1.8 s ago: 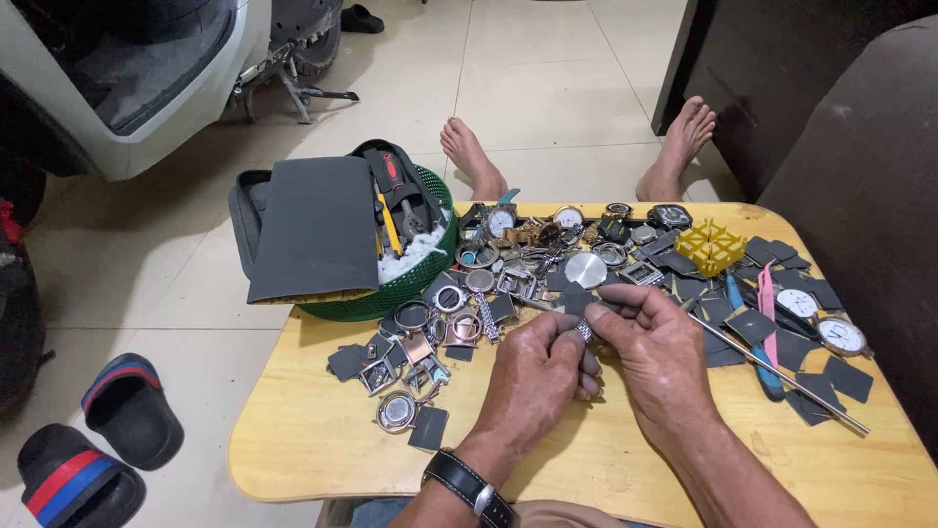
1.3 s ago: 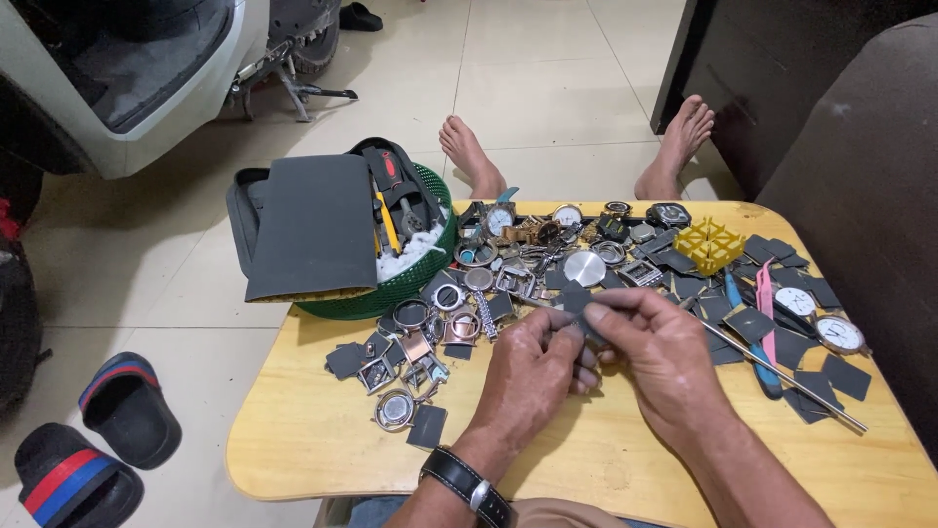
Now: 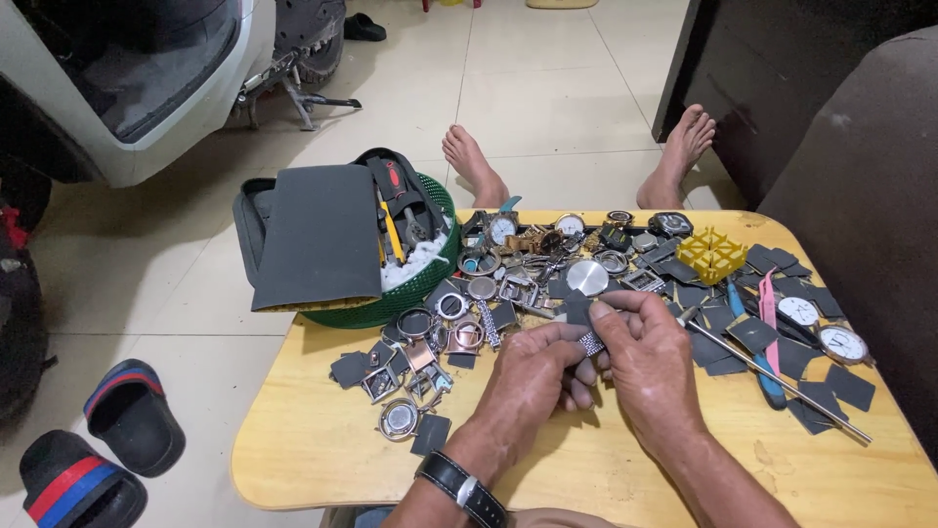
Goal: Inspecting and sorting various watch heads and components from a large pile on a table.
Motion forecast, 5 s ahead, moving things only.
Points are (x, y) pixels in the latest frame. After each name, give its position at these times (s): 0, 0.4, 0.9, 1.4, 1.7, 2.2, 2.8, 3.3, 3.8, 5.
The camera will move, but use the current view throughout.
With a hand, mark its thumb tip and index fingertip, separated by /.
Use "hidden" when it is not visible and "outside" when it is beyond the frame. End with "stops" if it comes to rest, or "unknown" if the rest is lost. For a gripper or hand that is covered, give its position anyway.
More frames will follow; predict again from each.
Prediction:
silver metal link watch band: (591, 343) (585, 343) (587, 338) (588, 338) (588, 338) (590, 338) (589, 338) (589, 338) (586, 333) (565, 320)
small dark sandpaper square: (582, 309) (582, 313) (634, 348) stops
small dark sandpaper square: (796, 358) (796, 358) (796, 358) (796, 358) (787, 352) (778, 355) (647, 331) (637, 328) (631, 333) (605, 308)
small dark sandpaper square: (850, 387) (850, 387) hidden hidden hidden hidden (653, 347) (561, 395) stops
left hand: (580, 345)/(599, 343) (581, 349)/(597, 346) (579, 347)/(594, 337) (579, 348)/(595, 336) (580, 349)/(593, 336) (578, 348)/(595, 336) (581, 348)/(593, 334) (583, 347)/(596, 336) (577, 338)/(591, 341) (561, 334)/(567, 318)
right hand: (595, 319)/(601, 304) (596, 328)/(609, 306) (755, 348)/(803, 348) (810, 381)/(833, 341) (793, 372)/(822, 342) (783, 367)/(793, 369) (657, 326)/(658, 320) (654, 331)/(661, 311) (643, 331)/(647, 317) (623, 306)/(629, 293)

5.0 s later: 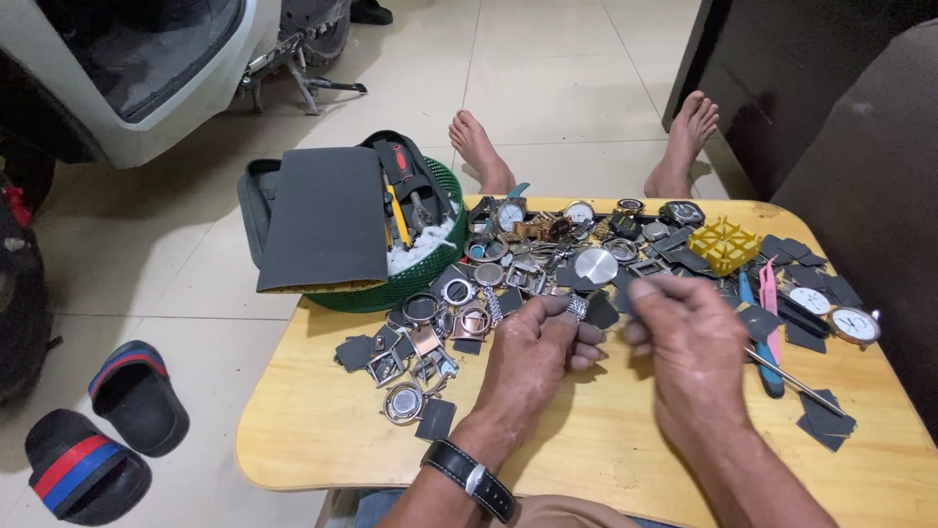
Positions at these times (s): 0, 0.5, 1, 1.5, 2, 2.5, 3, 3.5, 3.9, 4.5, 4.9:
silver metal link watch band: (577, 308) (584, 326) (599, 309) (595, 330) (575, 342) hidden hidden hidden hidden hidden hidden
small dark sandpaper square: (652, 334) (652, 334) (652, 334) (652, 334) (652, 334) (652, 334) (652, 334) (652, 334) (652, 334) (646, 317) (731, 289)
small dark sandpaper square: (626, 292) (591, 300) (583, 305) (589, 298) (583, 319) (577, 309) (537, 296) (547, 300) (559, 303) (574, 306) (582, 308)
bunch of dark sandpaper scraps: (599, 308) hidden hidden hidden hidden (600, 313) (595, 307) (582, 311) (707, 280) (727, 283) (727, 283)
left hand: (572, 321)/(579, 306) (582, 335)/(590, 305) (586, 337)/(595, 335) (587, 344)/(604, 342) (571, 325)/(590, 344) (567, 320)/(574, 322) (529, 308)/(545, 314) (535, 310)/(550, 314) (548, 312)/(560, 317) (560, 315)/(571, 322) (567, 317)/(577, 325)
right hand: (637, 295)/(644, 282) (591, 322)/(599, 285) (588, 327)/(596, 300) (607, 303)/(617, 291) (587, 322)/(587, 309) (607, 317)/(611, 304) (597, 305)/(609, 299) (596, 308)/(601, 313) (738, 277)/(761, 255) (647, 326)/(658, 329) (729, 295)/(754, 278)

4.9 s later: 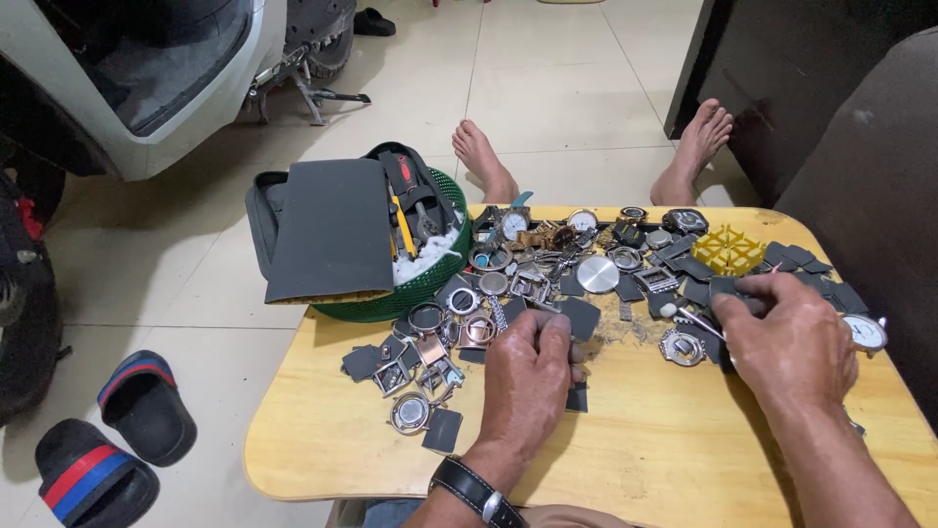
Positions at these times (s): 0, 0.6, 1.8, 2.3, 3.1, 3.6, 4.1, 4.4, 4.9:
silver metal link watch band: hidden (583, 331) (596, 376) (593, 362) (586, 344) (586, 348) stops
small dark sandpaper square: (580, 317) (607, 311) (582, 323) (584, 316) (571, 298) (576, 295) (577, 310) (575, 315) (573, 316)
left hand: (566, 326)/(576, 334) (578, 339)/(600, 337) (588, 345)/(594, 362) (579, 343)/(588, 355) (569, 316)/(580, 318) (572, 327)/(583, 340) (570, 330)/(582, 340) (568, 334)/(580, 346) (570, 336)/(577, 350)
right hand: (727, 301)/(752, 285) (589, 314)/(579, 317) (583, 317)/(592, 292) (588, 315)/(586, 300) (563, 295)/(576, 273) (575, 285)/(583, 274) (581, 295)/(595, 273) (581, 305)/(597, 284) (578, 311)/(594, 288)

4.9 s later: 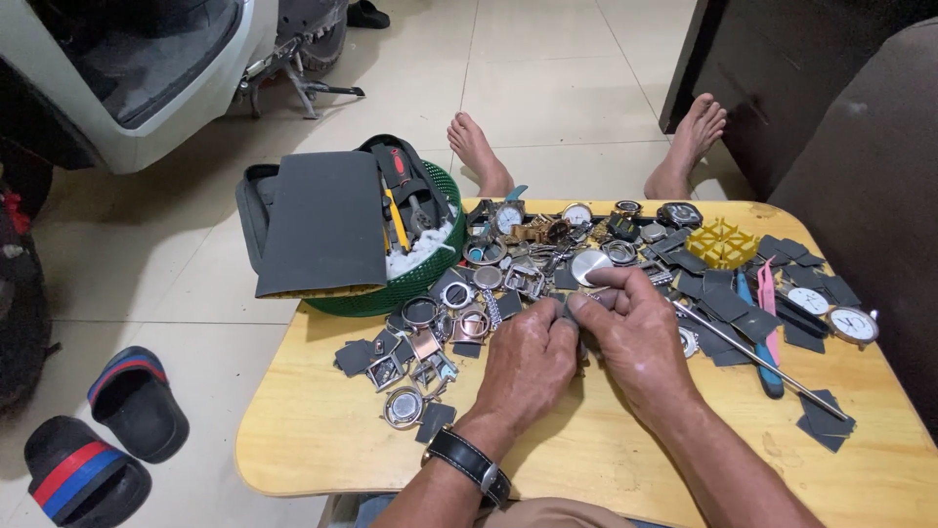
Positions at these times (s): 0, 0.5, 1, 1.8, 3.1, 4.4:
silver metal link watch band: (580, 346) (581, 350) (581, 346) (574, 328) (570, 317) (562, 313)

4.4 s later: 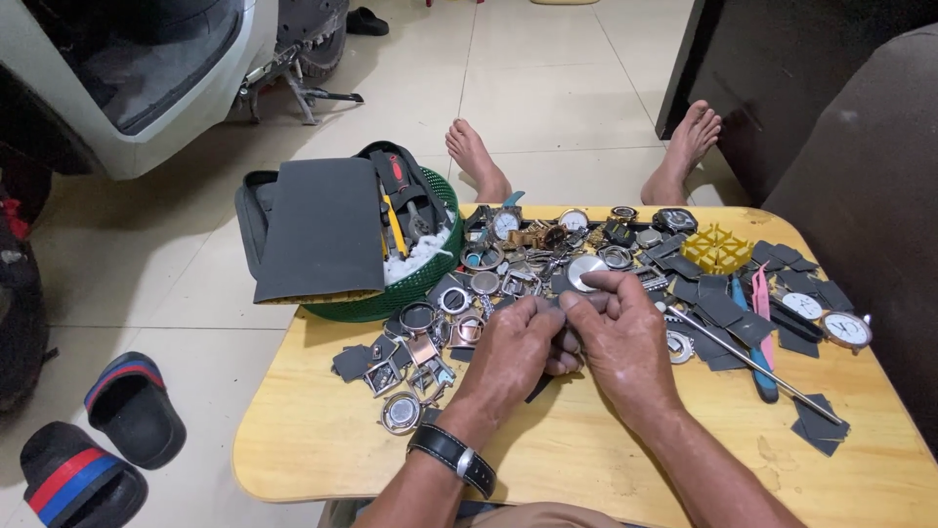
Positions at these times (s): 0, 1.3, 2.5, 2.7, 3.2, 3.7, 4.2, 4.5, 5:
left hand: (556, 315)/(567, 331) (552, 318)/(568, 323) (566, 326)/(580, 339) (559, 328)/(578, 339) (557, 324)/(574, 332) (569, 337)/(582, 348) (558, 330)/(577, 337) (562, 330)/(579, 339) (566, 330)/(584, 339)

